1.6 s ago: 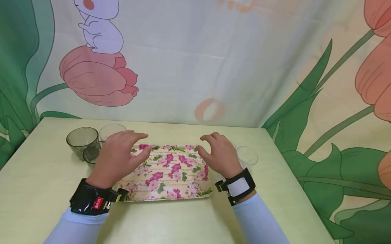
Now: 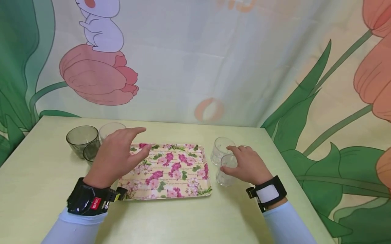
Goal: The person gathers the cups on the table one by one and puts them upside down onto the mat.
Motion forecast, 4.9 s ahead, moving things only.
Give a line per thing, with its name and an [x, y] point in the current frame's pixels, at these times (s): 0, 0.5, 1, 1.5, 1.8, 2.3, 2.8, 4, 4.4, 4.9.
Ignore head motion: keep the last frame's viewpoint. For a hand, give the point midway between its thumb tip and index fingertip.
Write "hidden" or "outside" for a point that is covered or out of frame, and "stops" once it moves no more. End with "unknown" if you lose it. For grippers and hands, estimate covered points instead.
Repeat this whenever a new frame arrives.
clear faceted glass cup: [226, 170] [226, 170] [226, 170] [225, 170] [224, 167] [219, 159] [211, 153] [188, 147] [181, 151] [176, 154]
left hand: [149, 136] [148, 135] [148, 135] [148, 136] [148, 136] [149, 137] [150, 139] [152, 143] [156, 146] [161, 150]
right hand: [217, 155] [215, 158] [215, 160] [214, 159] [214, 157] [210, 150] [204, 146] [185, 143] [181, 147] [176, 149]

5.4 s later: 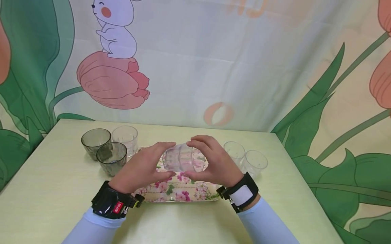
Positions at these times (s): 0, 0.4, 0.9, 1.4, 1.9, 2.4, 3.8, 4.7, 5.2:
clear faceted glass cup: [182, 158] [182, 158] [180, 157] [179, 156] [180, 154] [180, 155] [170, 158] [167, 160] [165, 159]
right hand: [183, 155] [182, 156] [182, 156] [183, 153] [184, 152] [184, 153] [186, 150] [198, 146] [198, 145]

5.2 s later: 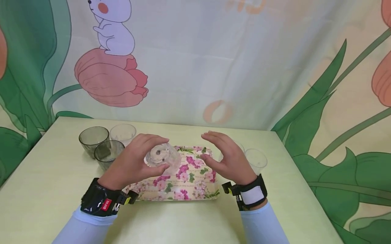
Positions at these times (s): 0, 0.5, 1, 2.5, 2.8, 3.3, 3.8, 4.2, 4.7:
clear faceted glass cup: [163, 158] [160, 158] [159, 158] [151, 150] [150, 151] stops
left hand: [167, 151] [166, 149] [164, 150] [159, 140] [157, 140] stops

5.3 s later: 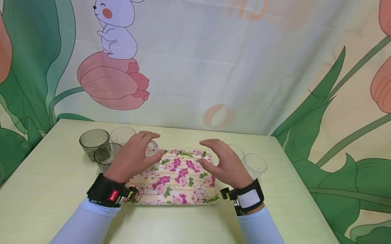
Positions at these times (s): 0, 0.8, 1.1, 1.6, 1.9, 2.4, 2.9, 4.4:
left hand: [162, 141] [167, 143] [170, 146] stops
right hand: [195, 148] [197, 148] [197, 147] [197, 147] [197, 148] [197, 147] [198, 147] [220, 147]

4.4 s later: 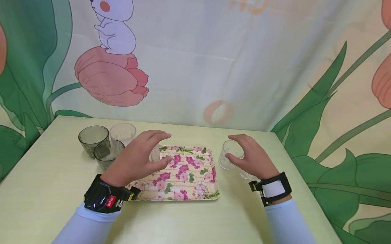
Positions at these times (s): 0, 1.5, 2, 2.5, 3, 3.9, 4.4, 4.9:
clear faceted glass cup: [249, 169] [249, 169] [246, 166] [247, 166] [249, 165] [256, 161] [254, 160] [248, 160]
right hand: [220, 144] [234, 151] [233, 152] [233, 152] [236, 151] [243, 146] [242, 145] [240, 143]

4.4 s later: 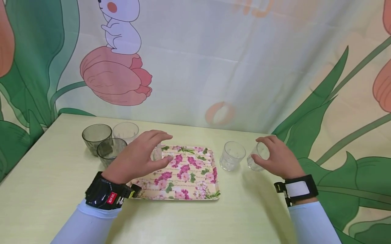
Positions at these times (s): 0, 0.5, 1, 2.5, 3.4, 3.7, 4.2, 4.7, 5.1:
clear faceted glass cup: [258, 157] [256, 155] [247, 154] [223, 152] [217, 151] [213, 151] [204, 152] [199, 152] [194, 154]
right hand: [244, 146] [242, 144] [236, 143] [216, 143] [213, 143] [209, 143] [202, 144] [197, 145] [193, 146]

